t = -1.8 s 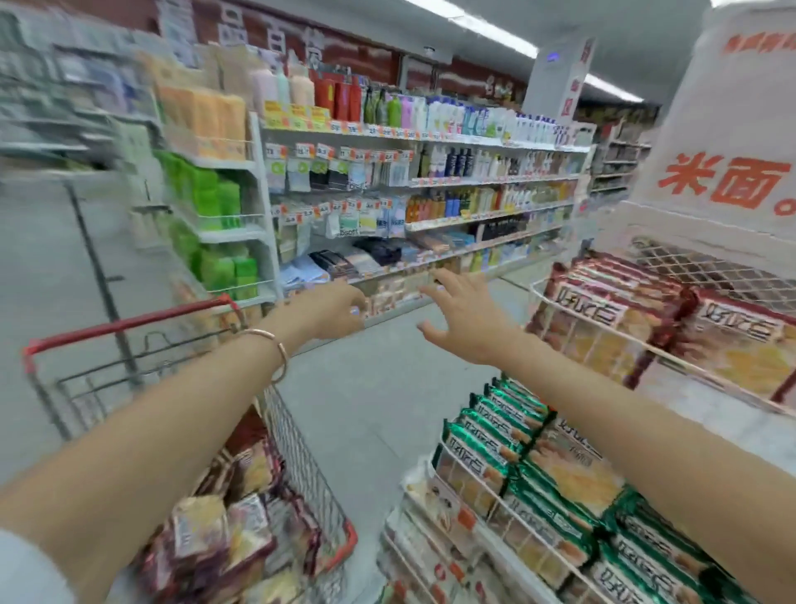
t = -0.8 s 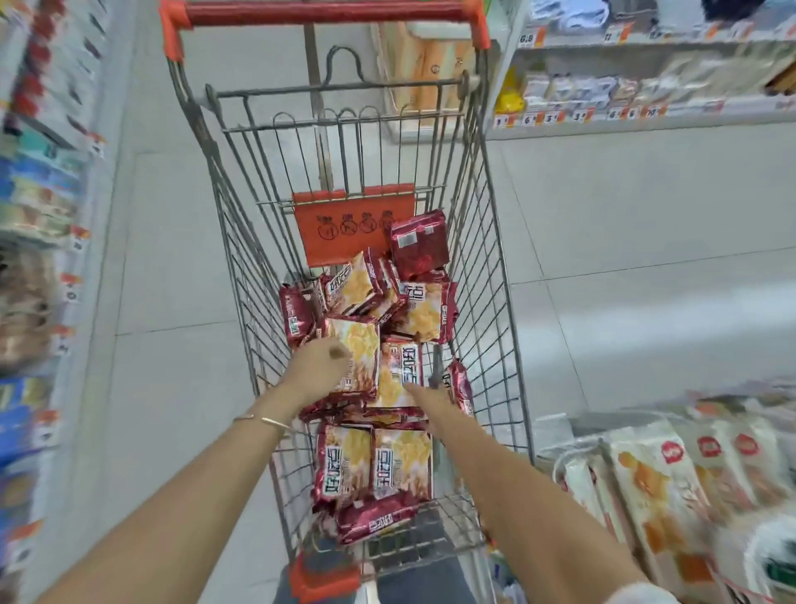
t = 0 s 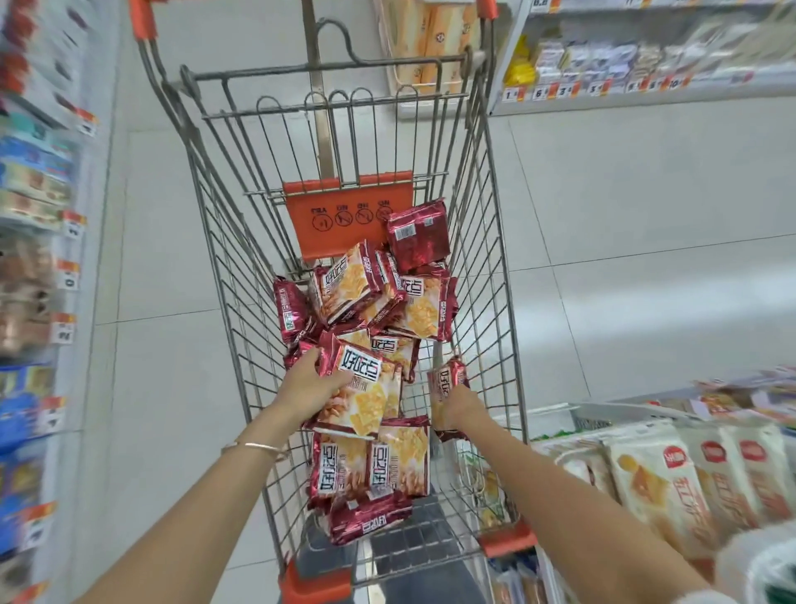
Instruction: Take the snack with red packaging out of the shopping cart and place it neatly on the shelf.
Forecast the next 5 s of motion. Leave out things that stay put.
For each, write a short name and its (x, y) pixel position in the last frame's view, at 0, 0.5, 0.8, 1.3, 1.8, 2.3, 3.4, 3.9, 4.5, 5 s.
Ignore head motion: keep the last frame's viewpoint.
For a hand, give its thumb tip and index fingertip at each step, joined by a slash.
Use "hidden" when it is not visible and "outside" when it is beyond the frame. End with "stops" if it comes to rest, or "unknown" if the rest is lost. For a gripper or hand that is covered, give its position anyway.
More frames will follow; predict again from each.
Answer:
red biscuit packet: (356, 389) (334, 394) (326, 384) (398, 586) hidden hidden hidden hidden hidden hidden
red biscuit packet: (448, 396) (424, 380) (405, 373) (484, 552) hidden hidden hidden hidden hidden hidden
left hand: (364, 368)/(329, 349) (325, 379)/(307, 367) (333, 364)/(327, 365) outside/(447, 555) unknown
right hand: (444, 401)/(452, 409) (440, 380)/(449, 363) (433, 353)/(433, 351) (554, 511)/(494, 503) unknown

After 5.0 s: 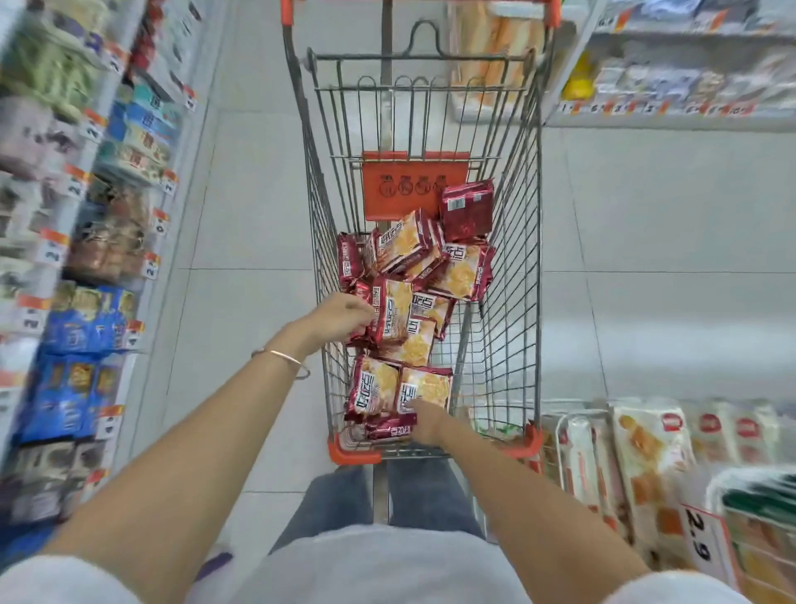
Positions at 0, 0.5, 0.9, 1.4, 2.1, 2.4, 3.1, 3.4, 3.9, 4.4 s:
red biscuit packet: (391, 426) (427, 343) (410, 324) (399, 318) (387, 305) hidden hidden hidden hidden hidden
red biscuit packet: (463, 270) (463, 270) (463, 270) (458, 273) (435, 296) (432, 289) hidden hidden hidden hidden
left hand: (370, 317)/(375, 321) (369, 313)/(376, 310) (413, 297)/(379, 313) (390, 312)/(383, 311) (376, 266)/(383, 298) (407, 226)/(413, 281) unknown
right hand: (413, 437)/(412, 412) (445, 338)/(446, 348) (436, 336)/(426, 343) (469, 257)/(499, 250) (443, 265)/(441, 273) (440, 271)/(441, 280) unknown

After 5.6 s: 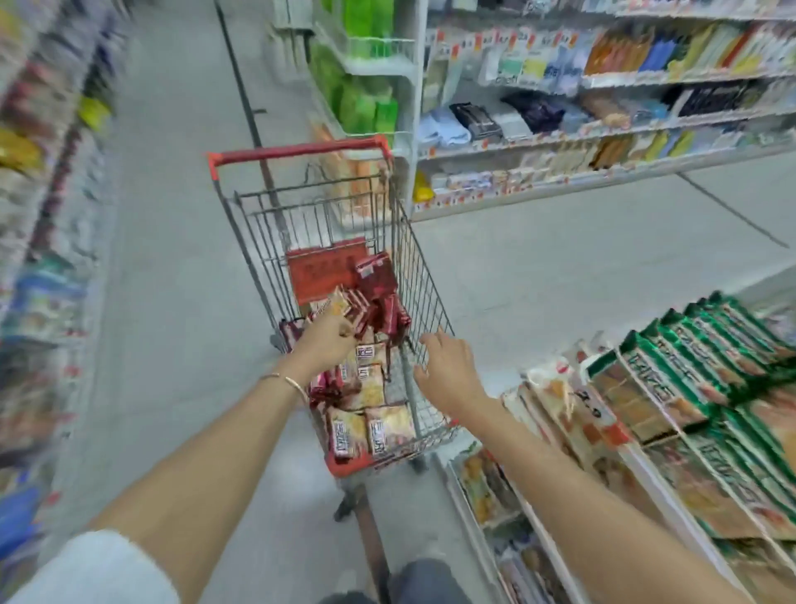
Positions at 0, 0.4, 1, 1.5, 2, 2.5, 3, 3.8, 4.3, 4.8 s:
red biscuit packet: (391, 428) (391, 428) (386, 430) (368, 347) (299, 350) (289, 340) (340, 276) hidden hidden hidden
red biscuit packet: hidden (343, 363) (343, 363) (343, 363) (354, 339) (367, 311) (388, 271) hidden hidden outside
left hand: (352, 338)/(354, 340) (340, 356)/(343, 354) (338, 377)/(341, 375) (359, 339)/(330, 355) (286, 355)/(287, 356) (272, 336)/(279, 345) (369, 257)/(360, 285) unknown
right hand: (419, 367)/(422, 340) (392, 382)/(394, 370) (390, 431)/(389, 413) (377, 345)/(398, 348) (344, 349)/(320, 346) (372, 274)/(370, 289) (394, 234)/(394, 259) unknown

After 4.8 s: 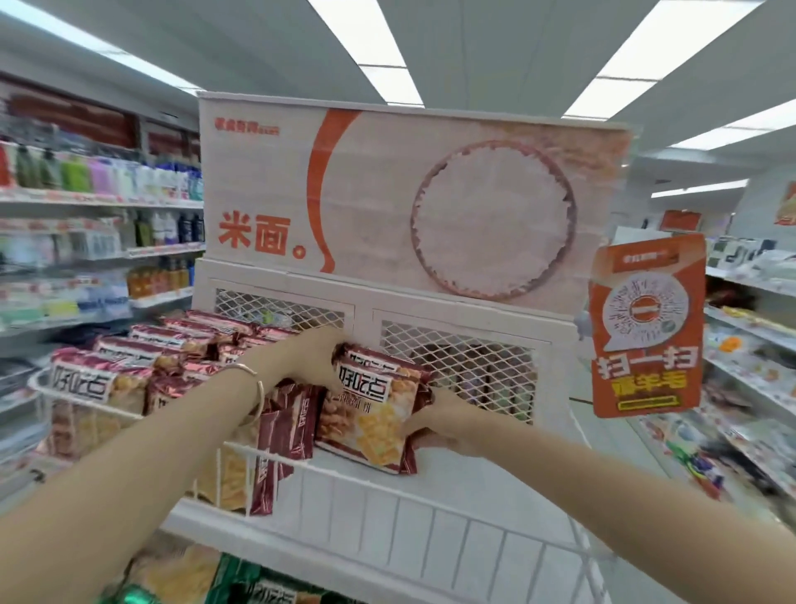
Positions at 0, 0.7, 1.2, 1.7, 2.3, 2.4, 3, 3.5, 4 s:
red biscuit packet: (371, 410) (372, 412) (329, 437) hidden hidden hidden hidden hidden hidden
left hand: (340, 395)/(361, 342) (345, 402)/(363, 341) (69, 344)/(79, 339) outside outside outside outside outside outside
right hand: (396, 438)/(400, 410) (395, 424)/(417, 351) (163, 332)/(202, 307) outside outside outside outside outside outside

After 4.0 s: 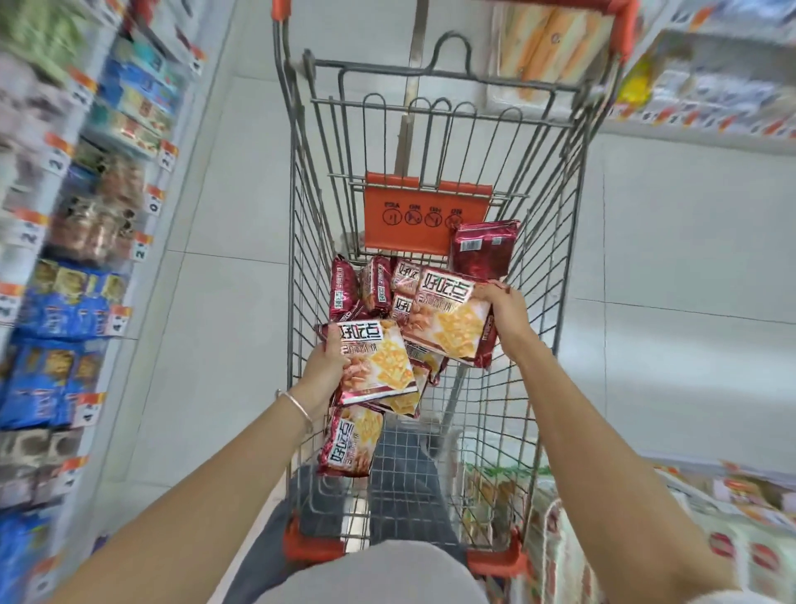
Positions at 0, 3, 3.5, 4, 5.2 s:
red biscuit packet: hidden hidden hidden (287, 482) (359, 347)

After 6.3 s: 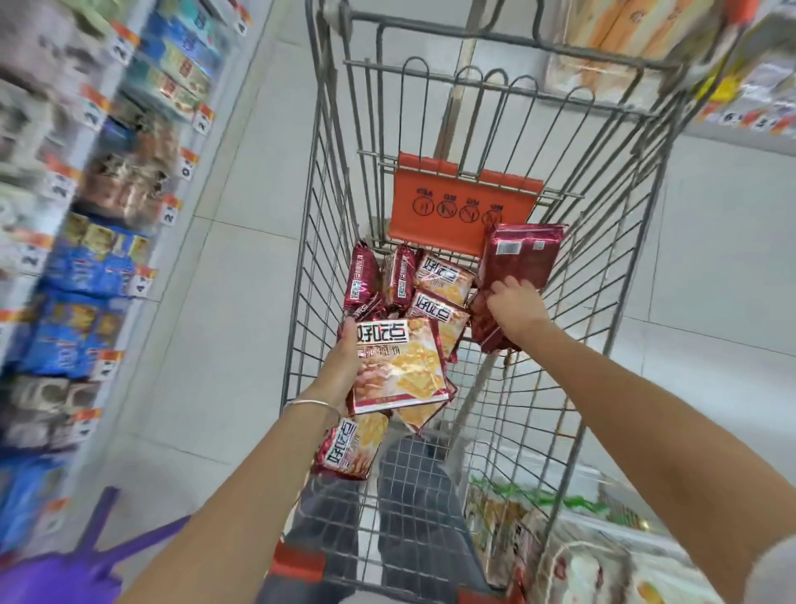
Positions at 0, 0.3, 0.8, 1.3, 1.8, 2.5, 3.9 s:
red biscuit packet: (398, 364) (401, 362) (400, 363) (392, 365) (379, 317) (349, 444) hidden
red biscuit packet: (520, 259) (515, 269) (510, 274) (492, 289) (469, 309) (424, 371) hidden
left hand: (351, 321)/(385, 348) (350, 320)/(386, 347) (353, 319)/(385, 346) (344, 315)/(374, 352) (337, 236)/(359, 268) (385, 293)/(397, 370) unknown
right hand: (502, 311)/(494, 302) (497, 335)/(482, 313) (501, 341)/(483, 317) (524, 282)/(518, 282) (528, 292)/(519, 304) (405, 318)/(407, 275) unknown

